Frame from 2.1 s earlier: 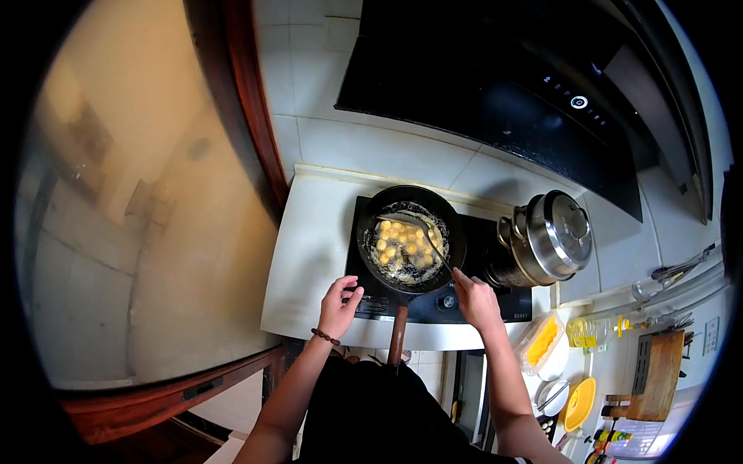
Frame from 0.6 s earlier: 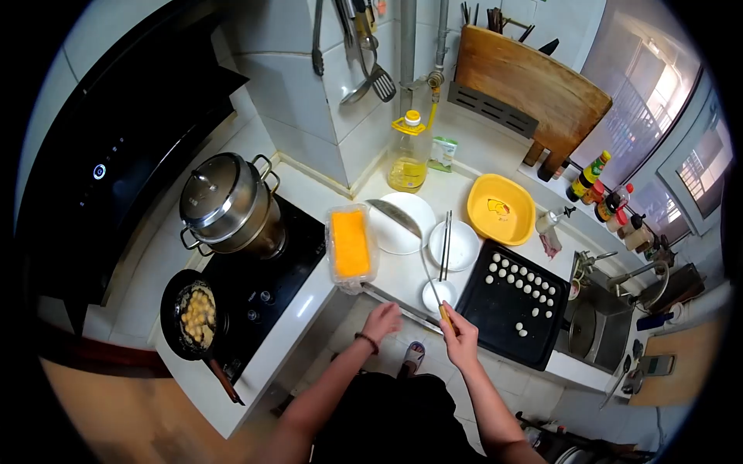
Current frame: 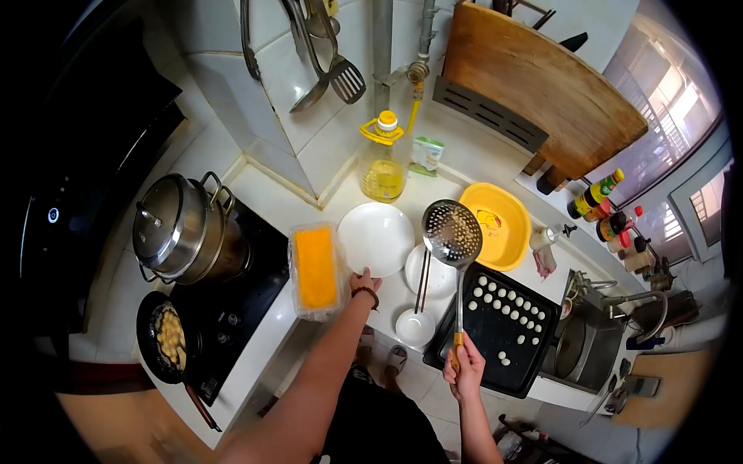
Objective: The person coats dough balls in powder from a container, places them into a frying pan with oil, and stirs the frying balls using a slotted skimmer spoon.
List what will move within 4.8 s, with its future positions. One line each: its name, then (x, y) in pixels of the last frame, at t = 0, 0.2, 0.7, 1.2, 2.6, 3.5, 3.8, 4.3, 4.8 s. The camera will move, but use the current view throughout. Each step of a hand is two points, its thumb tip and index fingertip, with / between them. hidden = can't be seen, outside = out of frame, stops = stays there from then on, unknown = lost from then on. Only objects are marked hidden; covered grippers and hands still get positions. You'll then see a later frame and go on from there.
slotted metal skimmer with yellow handle: (460, 273) (464, 268) (455, 262) (272, 327) (156, 360) (148, 331) stops
white plate: (375, 239) (374, 236) (353, 242) (184, 416) (181, 412) (186, 408) stops
left hand: (367, 268)/(368, 271) (368, 265)/(364, 262) (344, 265)/(336, 261) (206, 436)/(198, 426) (199, 429)/(199, 428) (189, 412)/(189, 410) (183, 396)/(181, 393) stops
right hand: (461, 347)/(462, 329) (465, 342)/(465, 324) (463, 341)/(461, 322) (347, 392)/(333, 373) (184, 401)/(186, 389) (178, 360)/(175, 346) (177, 358)/(175, 344) (179, 360)/(178, 344) (174, 353)/(168, 338)

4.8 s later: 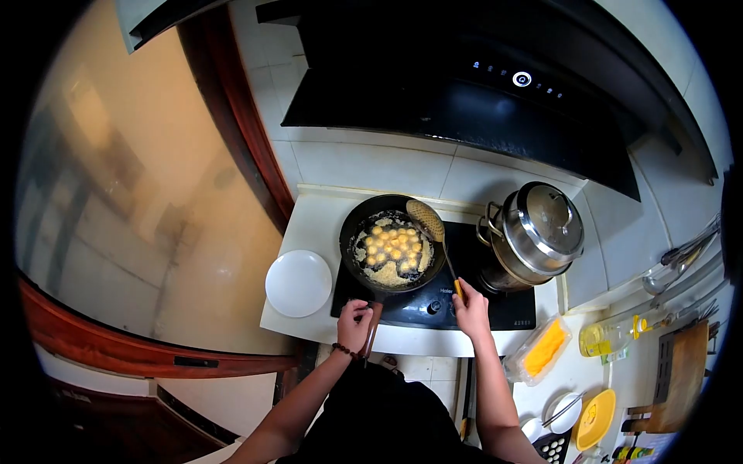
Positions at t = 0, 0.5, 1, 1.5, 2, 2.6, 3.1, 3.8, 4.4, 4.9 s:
slotted metal skimmer with yellow handle: (443, 248) (432, 247) (408, 261) (408, 245) (416, 250) (412, 246) (398, 244) (415, 279) (408, 267) (402, 243)
left hand: (370, 311)/(365, 304) (362, 307)/(357, 300) (352, 297)/(347, 289) (353, 295)/(348, 288) (350, 293)/(347, 286) (347, 288)/(343, 282) (347, 289)/(344, 283) (347, 291)/(345, 286) (342, 292)/(339, 286) (341, 294)/(338, 288)
right hand: (457, 297)/(462, 280) (442, 287)/(447, 274) (425, 293)/(422, 290) (423, 294)/(427, 281) (429, 295)/(431, 282) (425, 286)/(426, 276) (433, 291)/(427, 270) (467, 318)/(456, 300) (448, 301)/(441, 288) (434, 280)/(426, 260)

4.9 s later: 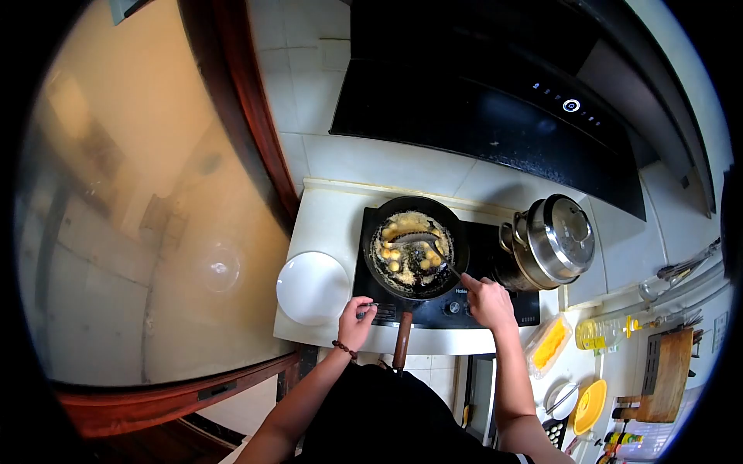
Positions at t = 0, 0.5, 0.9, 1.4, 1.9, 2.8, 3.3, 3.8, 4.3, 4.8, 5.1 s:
slotted metal skimmer with yellow handle: (441, 258) (445, 247) (447, 262) (468, 289) (467, 294) (441, 259) (444, 267) (460, 284) (542, 354) (584, 397) (595, 405)
left hand: (374, 308)/(370, 301) (375, 310)/(371, 303) (379, 312)/(374, 305) (389, 311)/(385, 304) (387, 310)/(382, 304) (382, 310)/(377, 303) (390, 310)/(388, 303) (429, 335)/(430, 328) (513, 389)/(514, 381) (560, 431)/(561, 424) (567, 430)/(571, 422)
right hand: (474, 295)/(465, 275) (468, 274)/(461, 256) (484, 305)/(476, 287) (514, 331)/(506, 311) (512, 331)/(503, 315) (476, 302)/(468, 282) (467, 321)/(466, 303) (472, 348)/(479, 330) (530, 413)/(544, 402) (562, 435)/(574, 430) (571, 433)/(583, 428)

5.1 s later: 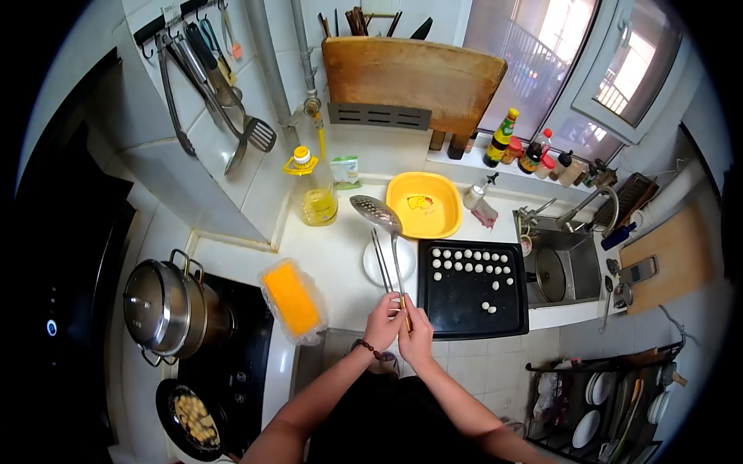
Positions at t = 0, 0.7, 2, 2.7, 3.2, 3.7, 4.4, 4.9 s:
slotted metal skimmer with yellow handle: (394, 241) (388, 225) (390, 219) (383, 220) stops
small white dough ball: (438, 276) (438, 276) (438, 276) (440, 274) (441, 272) (435, 289) (319, 331) (276, 288)
small white dough ball: (437, 253) (437, 253) (437, 253) (437, 253) (440, 264) (443, 276) (375, 299) (285, 280)
left hand: (404, 311)/(399, 296) (360, 262)/(368, 256) (360, 231)/(355, 226) (466, 266)/(452, 243) (447, 274)/(441, 257) (443, 287)/(430, 272) (328, 332)/(317, 326) (274, 293)/(265, 280)
right hand: (404, 318)/(406, 296) (346, 281)/(364, 253) (475, 291)/(480, 281) (491, 270)/(495, 246) (500, 272)/(504, 252) (454, 281)/(448, 268) (375, 305)/(369, 295) (284, 286)/(279, 277)

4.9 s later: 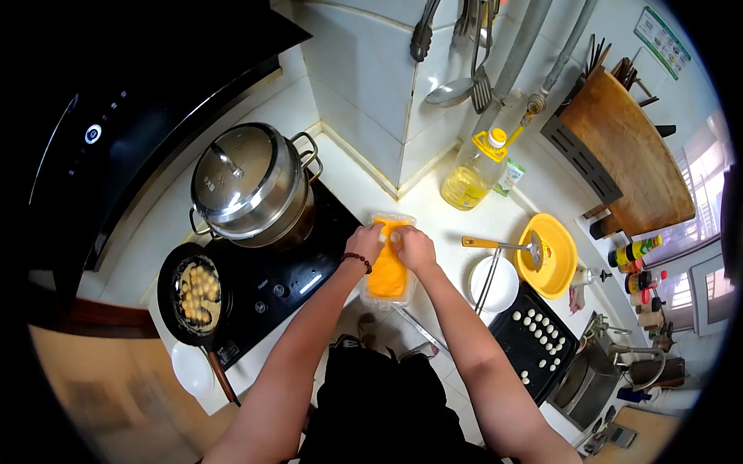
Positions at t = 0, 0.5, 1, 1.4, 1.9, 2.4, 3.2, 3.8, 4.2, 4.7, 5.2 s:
small white dough ball: hidden hidden (524, 374) (525, 366) (411, 289) (390, 269) (382, 268) stops
small white dough ball: hidden hidden (523, 380) (526, 371) (444, 291) (421, 280) (389, 264) stops
small white dough ball: (543, 363) (543, 363) (543, 363) (543, 363) hidden hidden (544, 364) (530, 344) (423, 303) (394, 300) (378, 279)
small white dough ball: (553, 367) (553, 367) (553, 367) (553, 367) (553, 367) (553, 367) (552, 367) (534, 344) (469, 298) (437, 290) (406, 283)
left hand: (381, 244)/(381, 226) (481, 333)/(484, 322) (523, 381)/(531, 369) (532, 369)/(535, 364) (425, 301)/(422, 289) (398, 276)/(396, 262) (547, 370)/(553, 360) (539, 351)/(540, 341) (439, 307)/(434, 295) (399, 305)/(394, 293) (380, 288)/(378, 274)
right hand: (398, 246)/(398, 234) (514, 341)/(519, 333) (530, 389)/(539, 381) (534, 375)/(539, 370) (447, 303)/(449, 291) (443, 281)/(446, 270) (555, 375)/(563, 367) (542, 350)/(547, 345) (468, 295)/(469, 290) (433, 313)/(436, 300) (405, 288)/(407, 277)

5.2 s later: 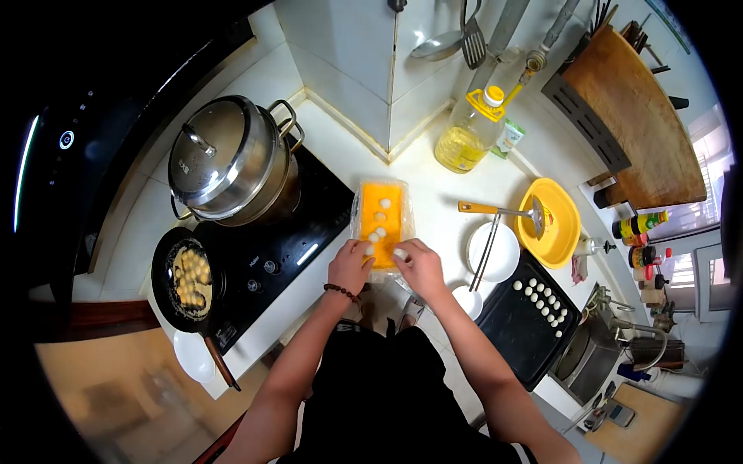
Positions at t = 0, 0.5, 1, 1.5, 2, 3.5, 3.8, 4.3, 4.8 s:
slotted metal skimmer with yellow handle: (511, 211) (511, 211) (511, 211) (508, 211) (545, 231) (172, 263) (184, 270) (192, 308) (192, 292)
left hand: (371, 260)/(369, 244) (376, 249)/(376, 232) (422, 256)/(421, 240) (434, 297)/(429, 286) (370, 330)/(367, 321) (195, 372)/(196, 365) (188, 367)/(189, 360) stops
right hand: (397, 259)/(399, 248) (428, 253)/(431, 242) (498, 278)/(495, 275) (489, 200)/(478, 202) (541, 248)/(536, 245) (192, 280)/(183, 269) (204, 298)/(197, 287) (200, 334)/(198, 327) (206, 330)/(201, 314)

